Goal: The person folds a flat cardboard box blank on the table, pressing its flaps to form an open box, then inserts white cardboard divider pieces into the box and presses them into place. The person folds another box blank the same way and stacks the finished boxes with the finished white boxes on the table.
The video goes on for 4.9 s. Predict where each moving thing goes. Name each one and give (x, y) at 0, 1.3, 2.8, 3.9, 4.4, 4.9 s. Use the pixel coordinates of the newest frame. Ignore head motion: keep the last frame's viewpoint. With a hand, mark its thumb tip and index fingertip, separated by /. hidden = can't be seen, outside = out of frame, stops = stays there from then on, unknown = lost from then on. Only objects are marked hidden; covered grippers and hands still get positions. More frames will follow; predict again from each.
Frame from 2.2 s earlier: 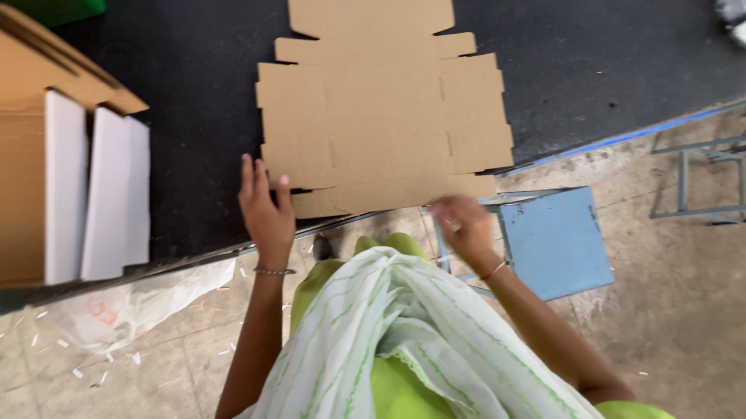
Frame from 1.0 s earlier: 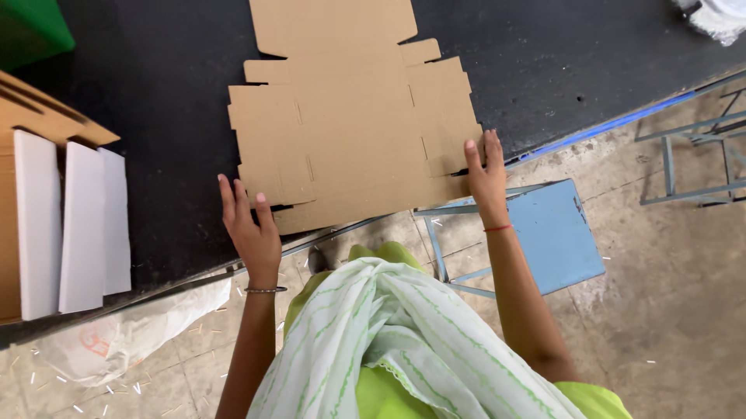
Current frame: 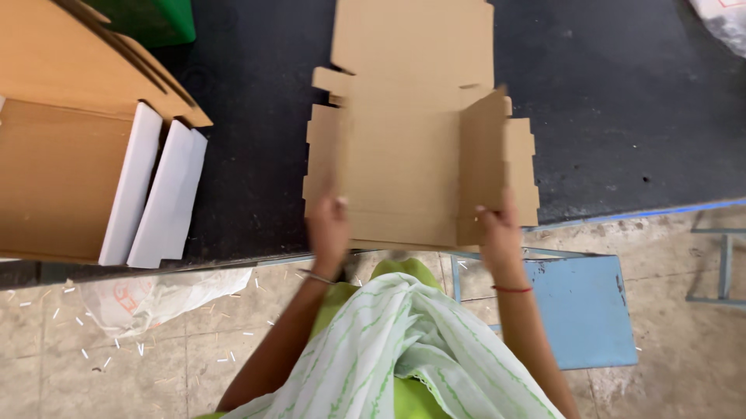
brown and white folding cardboard box: (410, 151) (415, 131) (406, 165) (421, 141) (423, 139) (423, 146)
left hand: (345, 203)/(342, 180) (369, 119)/(361, 89) (354, 265)/(352, 238) (318, 76)/(340, 72) (340, 57)/(374, 83) (361, 99)/(360, 79)
right hand: (478, 210)/(488, 181) (456, 138)/(483, 108) (455, 272)/(454, 256) (425, 221)/(420, 216) (427, 222)/(419, 213) (430, 222)/(393, 190)

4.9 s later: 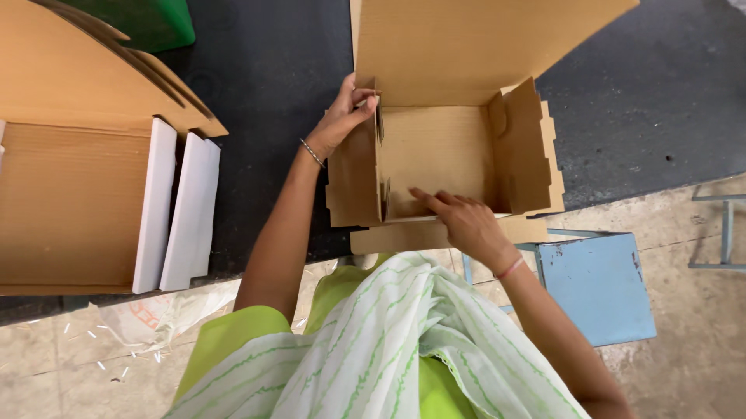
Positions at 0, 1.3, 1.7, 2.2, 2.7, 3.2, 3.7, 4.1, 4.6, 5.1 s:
brown and white folding cardboard box: (441, 140) (449, 145) (474, 123) (485, 118) (481, 123) (468, 132) (457, 131) (446, 129) (452, 140) (455, 133)
left hand: (376, 96)/(371, 74) (384, 126)/(361, 90) (443, 203)/(436, 185) (439, 183)/(419, 167) (403, 144)/(407, 136) (447, 184)/(437, 175) (460, 218)/(446, 211) (437, 186)/(430, 168) (464, 195)/(450, 190) (464, 188)/(456, 187)
right hand: (454, 219)/(415, 189) (391, 214)/(408, 190) (470, 195)/(467, 181) (433, 186)/(448, 182) (413, 196)/(429, 184) (540, 174)/(522, 153) (517, 181)/(497, 177) (492, 162)/(476, 145) (473, 196)/(474, 170) (468, 187)/(474, 163)

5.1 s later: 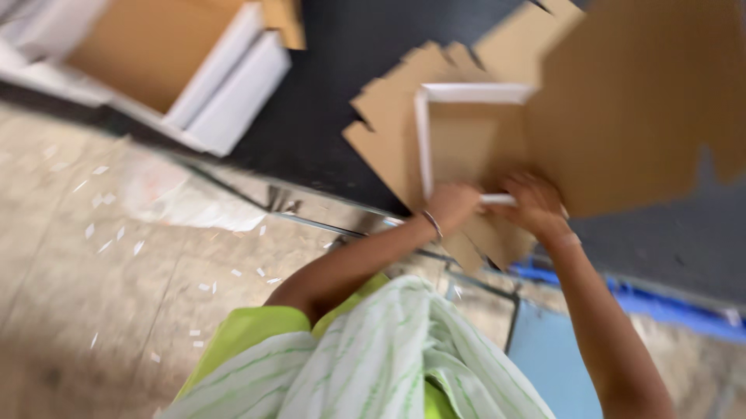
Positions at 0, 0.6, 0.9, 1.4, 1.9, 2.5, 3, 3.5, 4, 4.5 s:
brown and white folding cardboard box: (495, 134) (203, 72) (117, 14) (174, 4) stops
brown and white folding cardboard box: (390, 122) (498, 138) (495, 134) (464, 138) (471, 141) (462, 136) (466, 142) (462, 135) stops
left hand: (481, 207)/(474, 203) (271, 164)/(277, 130) (179, 69)/(170, 35) (360, 96)/(354, 60) (452, 105)/(445, 62) (488, 325)/(513, 315) (364, 97)/(361, 85) (367, 131)/(375, 125) (430, 194)/(432, 155) (429, 71)/(429, 86)
right hand: (485, 207)/(500, 188) (417, 217)/(418, 203) (429, 210)/(430, 203) (457, 233)/(499, 210) (524, 236)/(556, 232) (580, 313)/(581, 309) (513, 249)/(519, 248) (509, 235)/(521, 224) (421, 193)/(459, 178) (546, 148)/(534, 147)

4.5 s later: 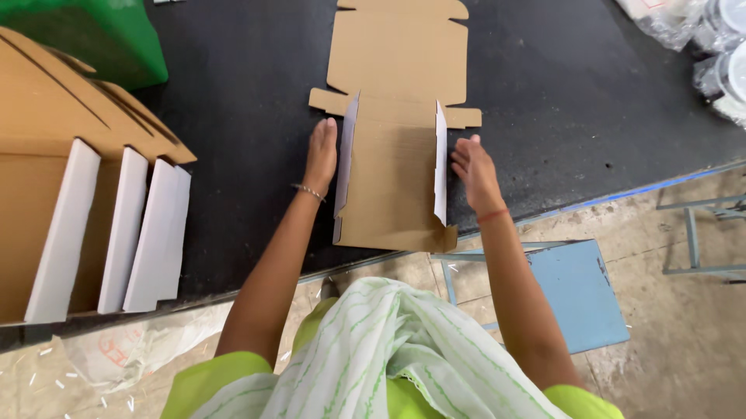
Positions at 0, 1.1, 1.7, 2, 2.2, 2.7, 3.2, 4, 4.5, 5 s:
brown and white folding cardboard box: (393, 151) (391, 151) (389, 162) (389, 162) (390, 168) (388, 166) (393, 150) (394, 153) stops
left hand: (336, 116)/(342, 127) (369, 127)/(367, 126) (316, 94)/(332, 103) (295, 230)/(295, 223) (366, 276)/(358, 246) (356, 236)/(352, 212) (294, 128)/(308, 117) (314, 102)/(334, 110) (343, 135)/(341, 121) (352, 136)/(340, 125)
right hand: (471, 134)/(458, 134) (425, 126)/(428, 129) (487, 114)/(459, 122) (515, 244)/(488, 241) (420, 282)/(422, 264) (399, 267)/(389, 244) (416, 227)/(409, 223) (415, 224)/(409, 221) (400, 230)/(360, 208) (401, 231)/(364, 206)

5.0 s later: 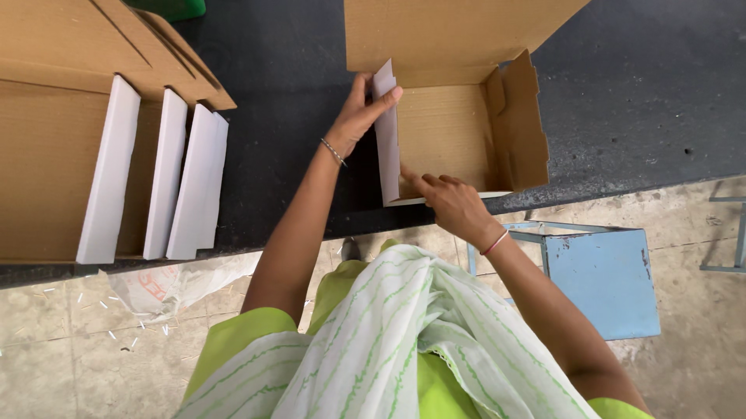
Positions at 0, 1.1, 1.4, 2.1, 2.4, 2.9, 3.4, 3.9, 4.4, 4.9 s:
brown and white folding cardboard box: (445, 119) (448, 118) (447, 119) (448, 98) (461, 100) (462, 100) (459, 106) (458, 94) (453, 87) (457, 83)
left hand: (397, 92)/(384, 78) (411, 96)/(384, 73) (415, 99)/(376, 66) (399, 125)/(369, 111) (463, 204)/(457, 185) (451, 172)/(432, 160) (391, 101)/(395, 79) (446, 184)/(429, 147) (444, 163)/(428, 162) (436, 128)/(430, 103)
right hand: (437, 200)/(402, 170) (429, 197)/(412, 175) (426, 205)/(427, 190) (444, 187)/(443, 168) (481, 176)/(475, 161) (447, 174)/(471, 171) (435, 185)/(443, 161) (509, 171)/(497, 146) (505, 156)/(482, 146) (487, 125)/(473, 94)

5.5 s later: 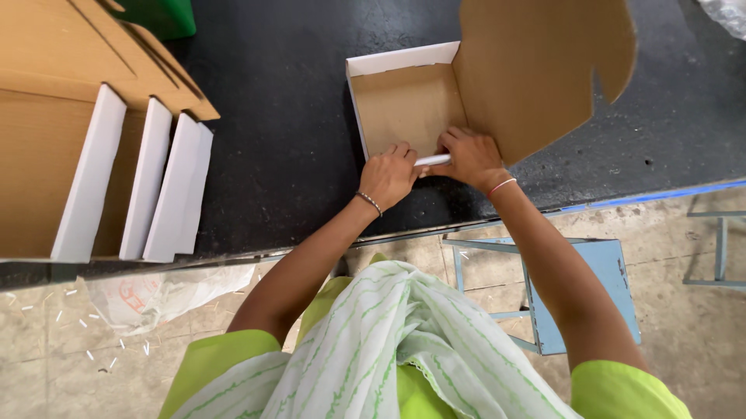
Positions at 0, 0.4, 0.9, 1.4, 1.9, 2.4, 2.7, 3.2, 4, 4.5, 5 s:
brown and white folding cardboard box: (422, 105) (423, 107) (426, 149) (421, 148) (438, 135) (394, 192) (324, 265) (131, 228) outside outside hidden
left hand: (425, 170)/(411, 165) (427, 172)/(413, 169) (460, 222)/(443, 220) (408, 101)/(398, 101) (404, 96)/(404, 94) (315, 201)/(303, 181) (191, 363)/(150, 358) outside outside outside outside
right hand: (425, 172)/(446, 156) (427, 174)/(450, 152) (437, 161)/(443, 154) (420, 178)/(420, 142) (422, 193)/(420, 164) (385, 281)/(366, 271) (303, 358)/(277, 359) (156, 411)/outside outside outside outside

